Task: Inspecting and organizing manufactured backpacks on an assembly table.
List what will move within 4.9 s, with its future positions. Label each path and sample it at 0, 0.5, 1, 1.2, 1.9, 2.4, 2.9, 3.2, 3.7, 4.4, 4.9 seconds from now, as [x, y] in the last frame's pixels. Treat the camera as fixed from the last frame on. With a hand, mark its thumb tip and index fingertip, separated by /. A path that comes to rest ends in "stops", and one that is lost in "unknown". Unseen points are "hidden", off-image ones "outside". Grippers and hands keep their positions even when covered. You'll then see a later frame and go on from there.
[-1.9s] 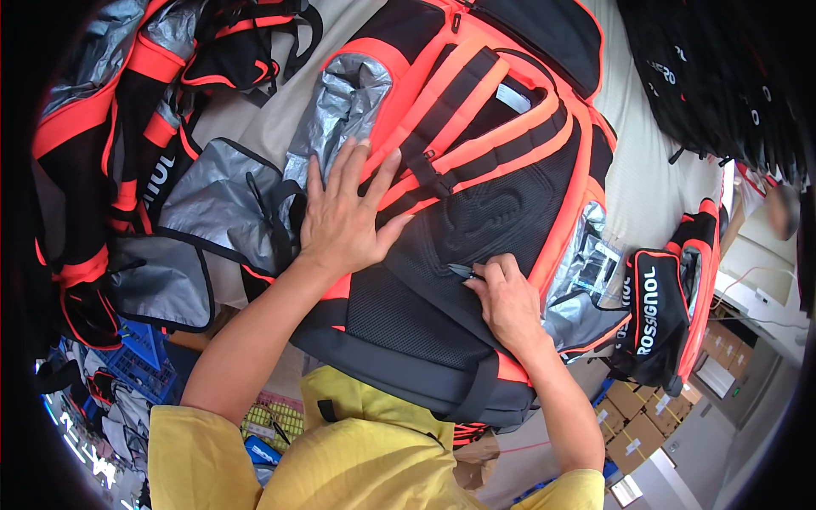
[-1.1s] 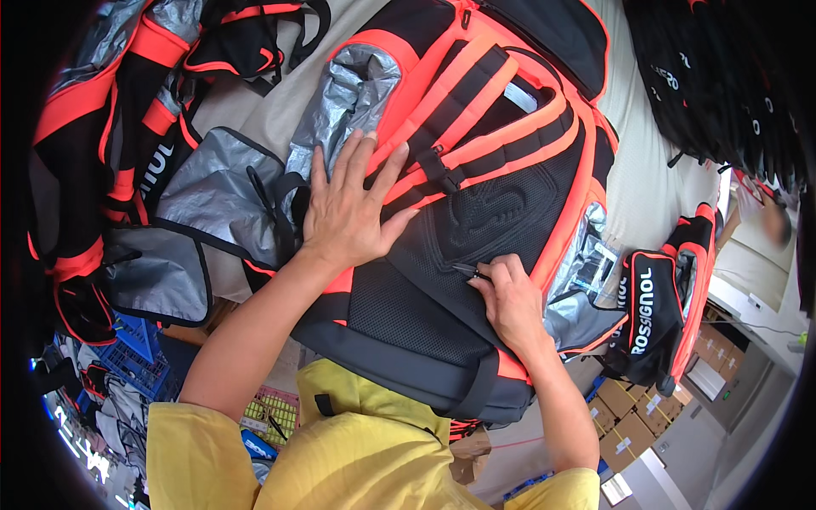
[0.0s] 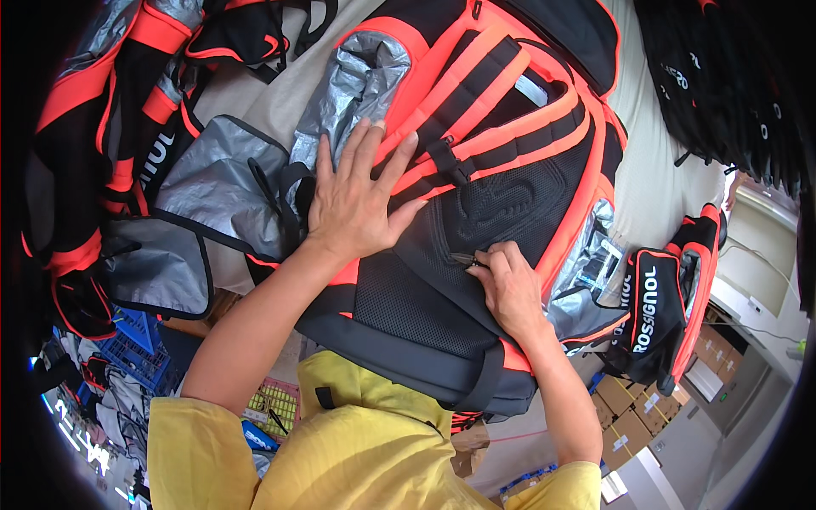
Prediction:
black and neon-orange backpack with silver-lined flaps: [469, 181] [469, 181] [469, 181] [469, 181] [469, 181] [469, 181] [469, 181] [469, 181] [492, 233] [463, 202] [495, 338]
small black thread snips: [468, 260] [469, 259] [469, 260] [478, 263] [477, 260] [478, 263] [542, 286] [565, 295] [589, 304] hidden hidden
right hand: [476, 271]/[482, 256] [476, 269]/[485, 256] [475, 269]/[482, 255] [485, 273]/[494, 259] [477, 273]/[488, 259] [477, 275]/[488, 261] [601, 355]/[610, 348] [583, 390]/[577, 388] [594, 314]/[600, 313] [450, 390]/[455, 367] [490, 415]/[474, 407]

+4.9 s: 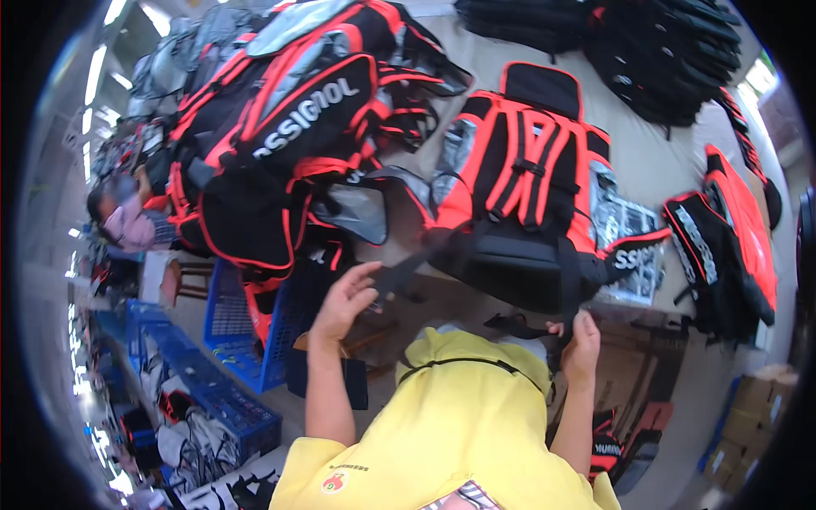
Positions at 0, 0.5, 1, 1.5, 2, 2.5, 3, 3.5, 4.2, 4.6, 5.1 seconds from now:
black and neon-orange backpack with silver-lined flaps: [525, 189] [561, 209] [609, 205] [680, 192] [625, 180] [626, 157] [562, 150] [657, 161] [713, 171] [718, 176] [656, 179]
left hand: [376, 292]/[382, 269] [391, 157]/[386, 138] [569, 231]/[591, 148] [455, 196]/[444, 153] [506, 278]/[513, 235] [568, 269]/[578, 236] [569, 308]/[581, 281] [594, 231]/[577, 222] [556, 195]/[552, 206] [557, 177]/[553, 184] [583, 291]/[593, 282]
right hand: [579, 315]/[564, 312] [657, 339]/[642, 314] [644, 249]/[660, 220] [670, 398]/[695, 372] unknown

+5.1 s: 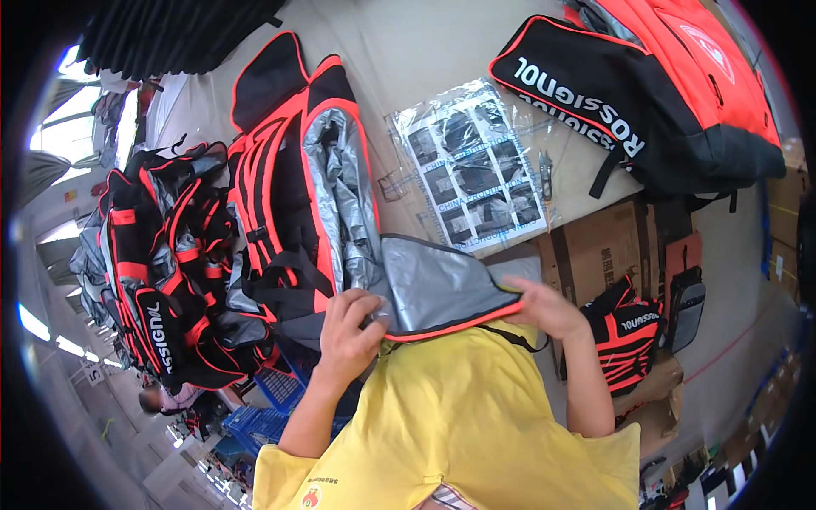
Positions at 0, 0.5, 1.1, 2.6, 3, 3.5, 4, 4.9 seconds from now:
black and neon-orange backpack with silver-lined flaps: [303, 210] [281, 230] [307, 224] [287, 240] [289, 228] stops
small black thread snips: [546, 176] [546, 176] [546, 176] [522, 285] [499, 275] [522, 282] [507, 270] [508, 267]
left hand: [380, 330]/[381, 321] [397, 350]/[405, 334] [406, 341]/[416, 324] [474, 263]/[482, 261] [474, 269]/[484, 264] [473, 281]/[484, 271] [475, 290]/[478, 270] [471, 283]/[472, 279]
right hand: [506, 299]/[495, 282] [508, 202]/[495, 198] [545, 230]/[535, 223] [512, 278]/[527, 269] [494, 277]/[511, 268] [504, 276]/[525, 257] [491, 261]/[501, 266] [487, 261]/[492, 261]

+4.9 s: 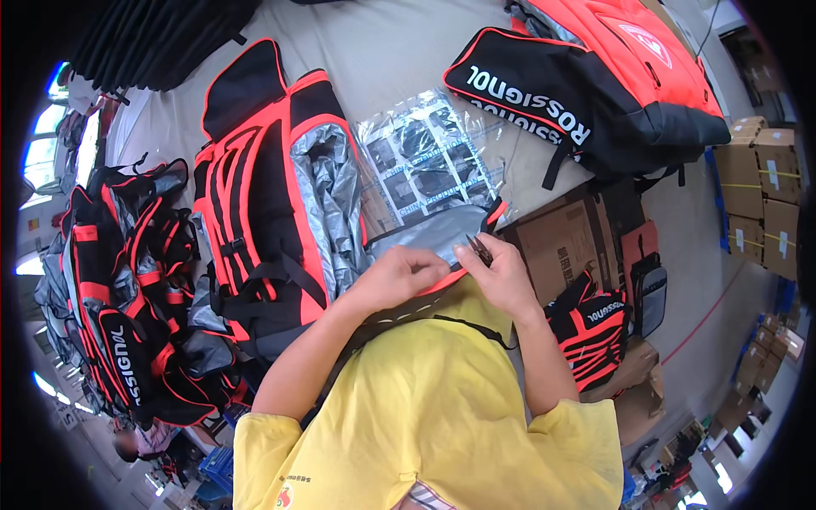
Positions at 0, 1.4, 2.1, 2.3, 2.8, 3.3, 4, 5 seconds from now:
small black thread snips: [481, 251] [480, 285] [483, 276] [487, 280] [479, 275] [471, 277] [456, 278] [461, 271]
right hand: [458, 250]/[462, 253] [458, 282]/[459, 283] [456, 280]/[456, 286] [461, 285]/[461, 291] [465, 282]/[483, 267] [460, 284]/[475, 273] [455, 279]/[459, 267] [460, 280]/[476, 266]

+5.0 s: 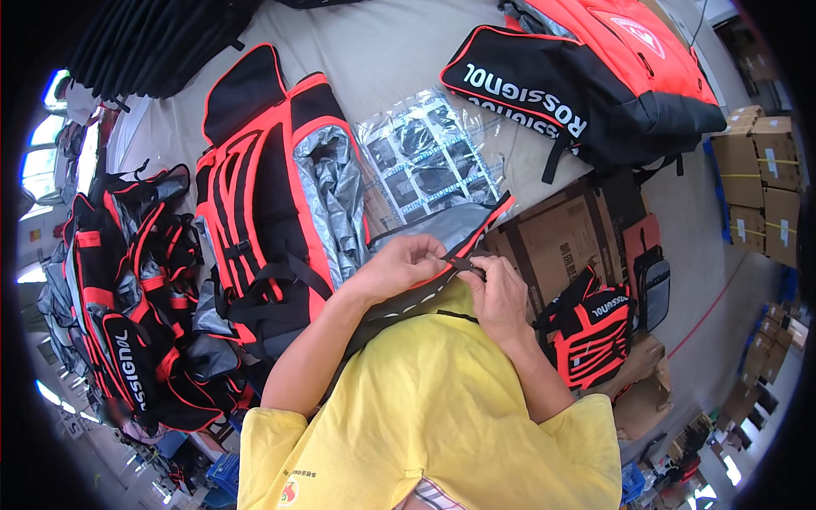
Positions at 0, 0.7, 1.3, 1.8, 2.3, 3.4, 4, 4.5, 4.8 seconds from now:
small black thread snips: [464, 265] [462, 263] [484, 259] [473, 264] [494, 253] [493, 249] [468, 231] [458, 242] [450, 268]
left hand: [442, 266]/[445, 263] [442, 266]/[445, 263] [438, 262]/[444, 261] [440, 261]/[444, 261] [439, 257]/[452, 252] [423, 266]/[440, 260] [392, 283]/[388, 284] [404, 300]/[405, 279] [407, 287]/[423, 262]
right hand: [463, 275]/[479, 260] [461, 271]/[478, 259] [471, 263]/[488, 252] [464, 272]/[480, 260] [482, 258]/[495, 248] [482, 256]/[495, 245] [460, 239]/[471, 223] [452, 253]/[464, 236] [446, 276]/[458, 260]

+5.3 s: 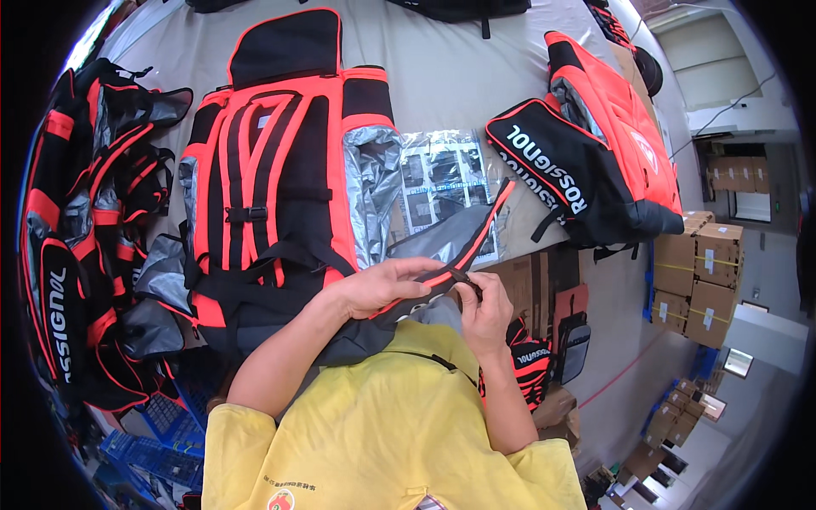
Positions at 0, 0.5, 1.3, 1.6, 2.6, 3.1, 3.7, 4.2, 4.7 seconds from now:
black and neon-orange backpack with silver-lined flaps: [291, 201] [300, 202] [336, 213] [344, 215] [335, 212] [326, 219] [326, 220] [334, 210] [332, 213]
small black thread snips: [465, 280] [484, 286] [506, 298] [511, 294] [509, 303] [493, 306] [476, 313] [518, 310] hidden
left hand: [430, 291]/[448, 271] [429, 305]/[447, 287] [431, 323]/[444, 316] [433, 322]/[448, 315] [436, 322]/[450, 313] [435, 321]/[441, 315] [437, 318]/[441, 315] [430, 315]/[435, 319] [433, 332]/[434, 325]
right hand: [457, 284]/[472, 277] [465, 291]/[472, 260] [495, 295]/[506, 276] [506, 301]/[514, 283] [503, 308]/[514, 291] [489, 312]/[501, 295] [467, 318]/[483, 300] [518, 297]/[527, 290] [530, 267]/[527, 258]

